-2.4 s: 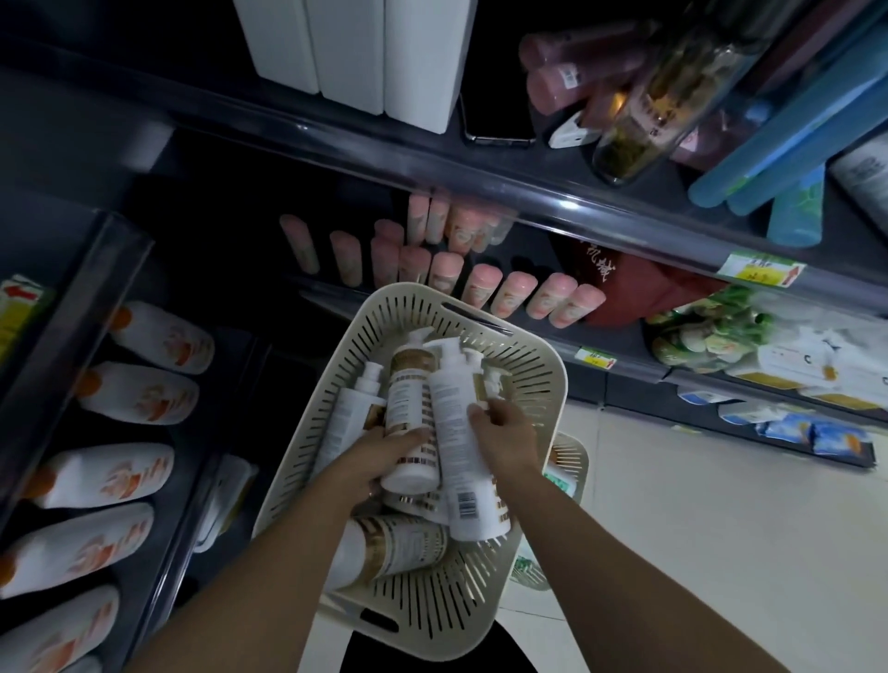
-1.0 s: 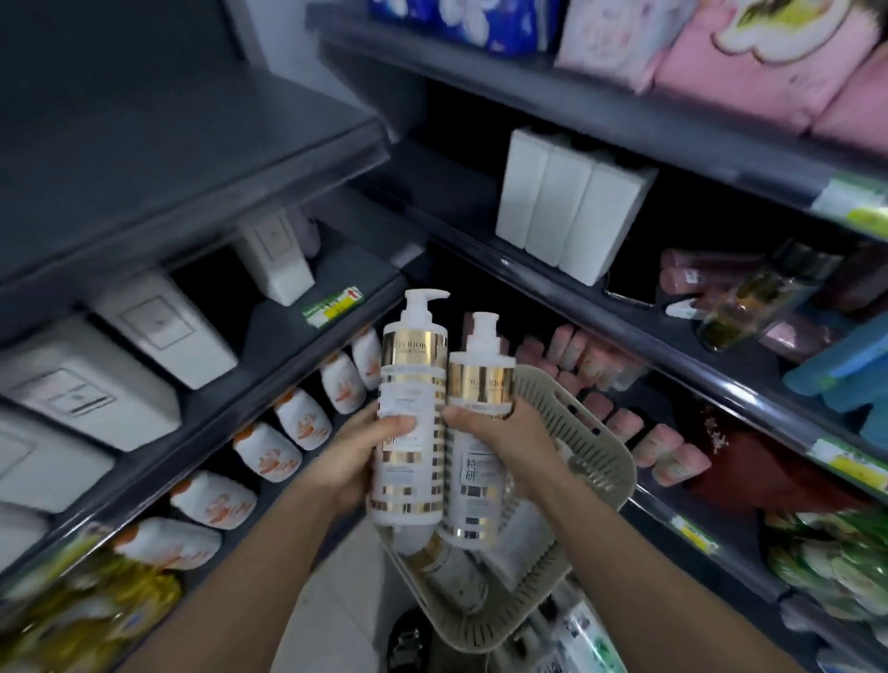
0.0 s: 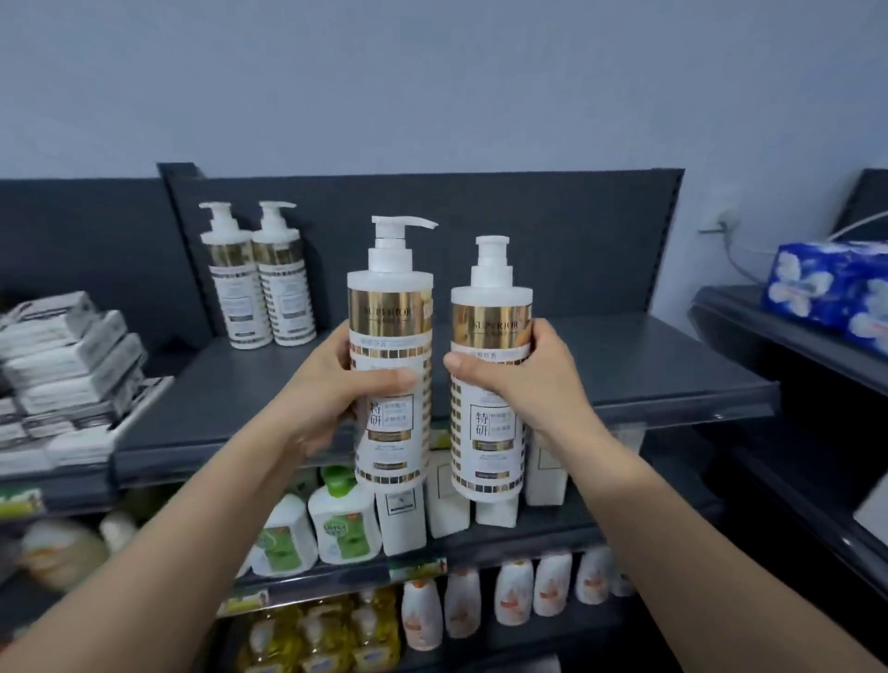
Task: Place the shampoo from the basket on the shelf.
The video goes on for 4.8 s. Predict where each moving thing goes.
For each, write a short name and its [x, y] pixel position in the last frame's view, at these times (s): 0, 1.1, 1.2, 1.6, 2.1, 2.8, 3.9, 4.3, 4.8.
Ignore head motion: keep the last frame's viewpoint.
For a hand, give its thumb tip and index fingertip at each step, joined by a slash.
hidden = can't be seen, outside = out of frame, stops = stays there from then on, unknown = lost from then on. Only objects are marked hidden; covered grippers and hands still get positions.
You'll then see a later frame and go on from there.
white and gold pump shampoo bottle: [390, 372] [242, 304] [239, 304] [236, 305] [237, 307] [238, 307] [221, 305] [224, 304] [209, 295]
white and gold pump shampoo bottle: [490, 384] [329, 283] [324, 283] [318, 276] [321, 278] [318, 274] stops
left hand: [414, 386]/[406, 335] [252, 303]/[243, 276] [250, 301]/[240, 277] [239, 303]/[235, 279] [239, 305]/[236, 282] [238, 306]/[231, 283] [223, 310]/[213, 284] [228, 311]/[209, 278] [292, 297]/[273, 239]
right hand: [447, 363]/[490, 332] [295, 280]/[346, 261] [291, 281]/[341, 264] [285, 272]/[341, 261] [309, 309]/[338, 285] [309, 304]/[334, 278] [313, 302]/[338, 276] [312, 304]/[338, 276] [361, 325]/[382, 287]

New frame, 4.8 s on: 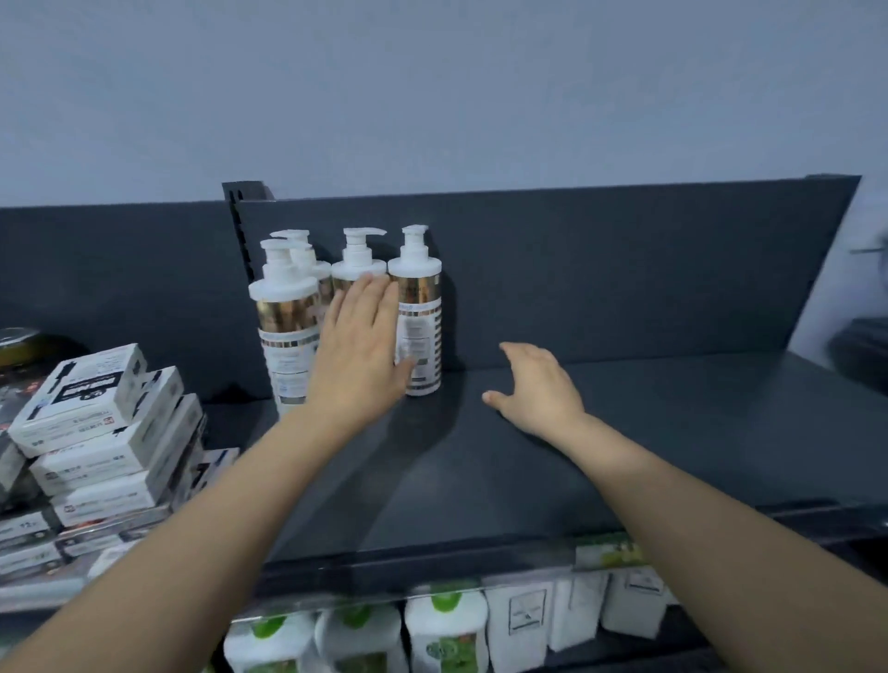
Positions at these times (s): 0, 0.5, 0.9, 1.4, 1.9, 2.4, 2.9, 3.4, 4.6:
white and gold pump shampoo bottle: hidden hidden outside outside outside outside outside outside [638, 560]
white and gold pump shampoo bottle: hidden hidden outside outside outside outside outside outside [805, 597]
left hand: [408, 357]/[387, 283] [731, 531]/[714, 441] outside outside outside outside outside outside [745, 558]/[643, 459]
right hand: [484, 389]/[505, 337] [838, 549]/[853, 475] outside outside outside outside outside outside [755, 547]/[743, 466]

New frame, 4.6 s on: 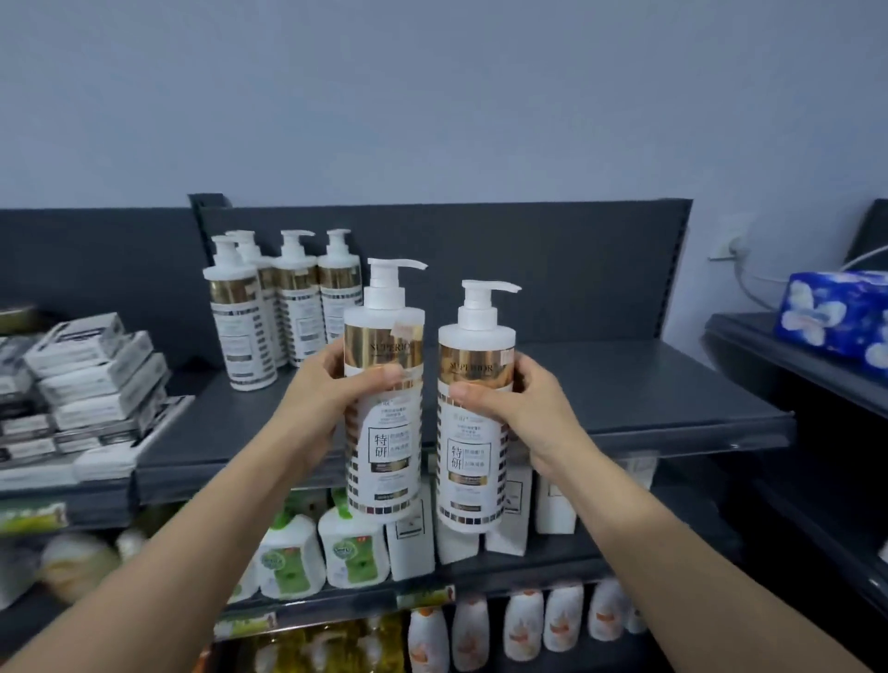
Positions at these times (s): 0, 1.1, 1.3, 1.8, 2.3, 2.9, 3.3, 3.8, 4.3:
white and gold pump shampoo bottle: [384, 402] [281, 334] [283, 329] [289, 323] [290, 317] [287, 314] [280, 313] [280, 313] hidden
white and gold pump shampoo bottle: [473, 420] [350, 336] [350, 334] [348, 332] [347, 326] stops
left hand: [402, 376]/[394, 350] [285, 322]/[274, 308] [288, 316]/[277, 309] [310, 332]/[287, 309] [306, 326]/[287, 305] [295, 330]/[280, 307] [311, 371]/[292, 342] [426, 412]/[423, 366] [640, 544]/[642, 476]
right hand: [449, 394]/[471, 363] [318, 318]/[338, 300] [320, 314]/[339, 295] [320, 327]/[348, 302] [324, 320]/[343, 297] [327, 327]/[346, 302] [371, 370]/[393, 327] [493, 423]/[517, 377] [739, 608]/[769, 549]

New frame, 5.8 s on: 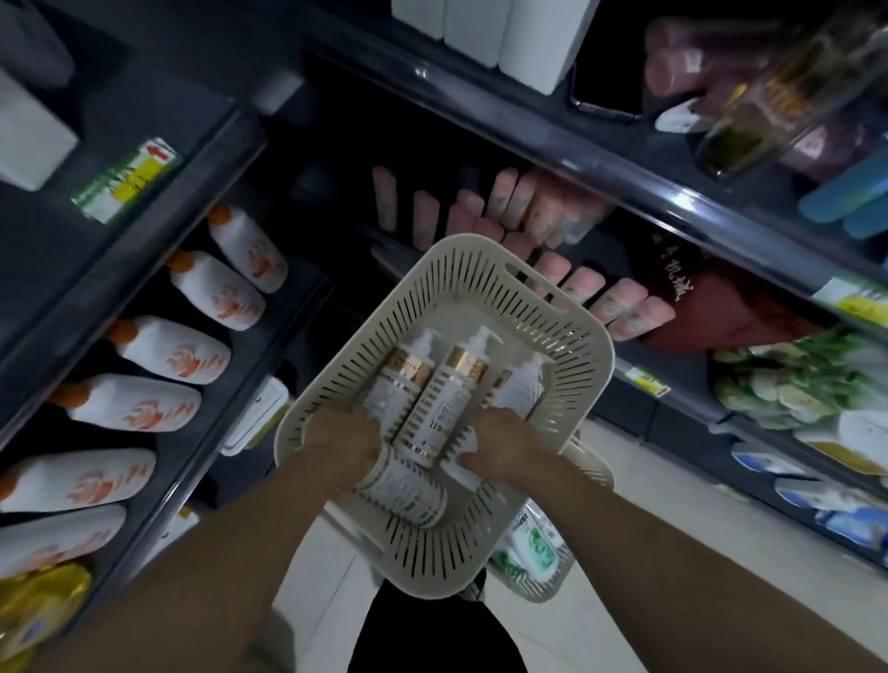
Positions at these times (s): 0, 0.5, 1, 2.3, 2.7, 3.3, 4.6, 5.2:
white and gold pump shampoo bottle: [393, 483] [433, 427] [496, 386] [483, 407] [390, 531] hidden hidden hidden
white and gold pump shampoo bottle: [444, 402] [444, 402] [441, 405] [410, 447] [287, 502] hidden hidden hidden
left hand: [363, 456]/[372, 428] [386, 415]/[422, 374] [428, 404]/[434, 382] [443, 454]/[426, 430] [314, 587]/[293, 481] unknown
right hand: [452, 457]/[463, 425] [409, 464]/[415, 400] [461, 393]/[495, 378] [451, 394]/[470, 362] [361, 448]/[350, 411] unknown

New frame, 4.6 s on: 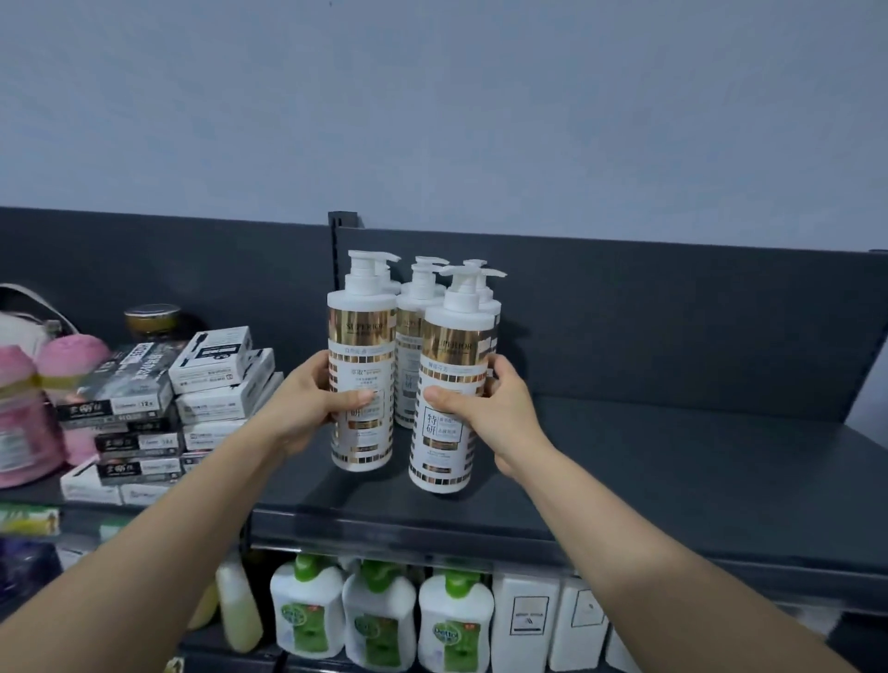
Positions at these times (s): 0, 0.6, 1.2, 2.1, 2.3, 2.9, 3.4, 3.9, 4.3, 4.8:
white and gold pump shampoo bottle: [451, 394] [422, 381] [413, 379] [413, 368] stops
white and gold pump shampoo bottle: [362, 375] [354, 380] [360, 379] [340, 356] stops
left hand: [378, 406]/[368, 363] [362, 405]/[360, 365] [365, 404]/[359, 357] [456, 404]/[455, 340] [551, 472]/[558, 401] outside outside outside outside outside
right hand: [422, 396]/[458, 356] [397, 391]/[432, 355] [383, 399]/[421, 364] [548, 445]/[570, 404] [667, 509]/[691, 458] outside outside outside outside outside

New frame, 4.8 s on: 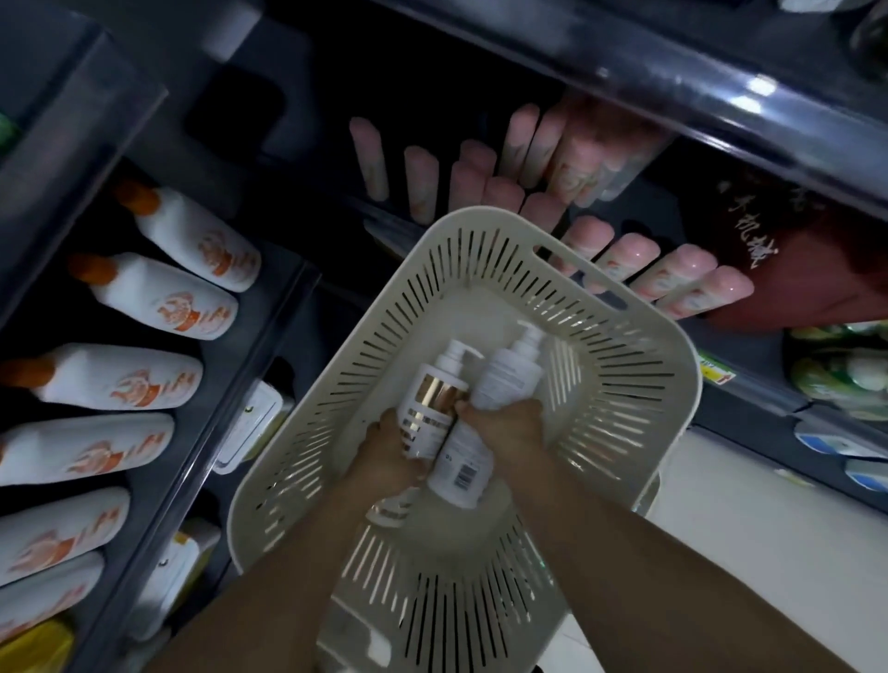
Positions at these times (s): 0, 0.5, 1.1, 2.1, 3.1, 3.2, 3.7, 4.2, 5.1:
white and gold pump shampoo bottle: [420, 433] [422, 446] [374, 483] hidden hidden hidden hidden hidden hidden
white and gold pump shampoo bottle: [486, 423] [490, 422] [492, 477] hidden hidden hidden hidden hidden hidden
left hand: [436, 464]/[407, 421] [440, 450]/[431, 421] [387, 495]/[403, 444] unknown
right hand: [454, 406]/[507, 407] [449, 372]/[485, 381] [481, 385]/[470, 430] unknown

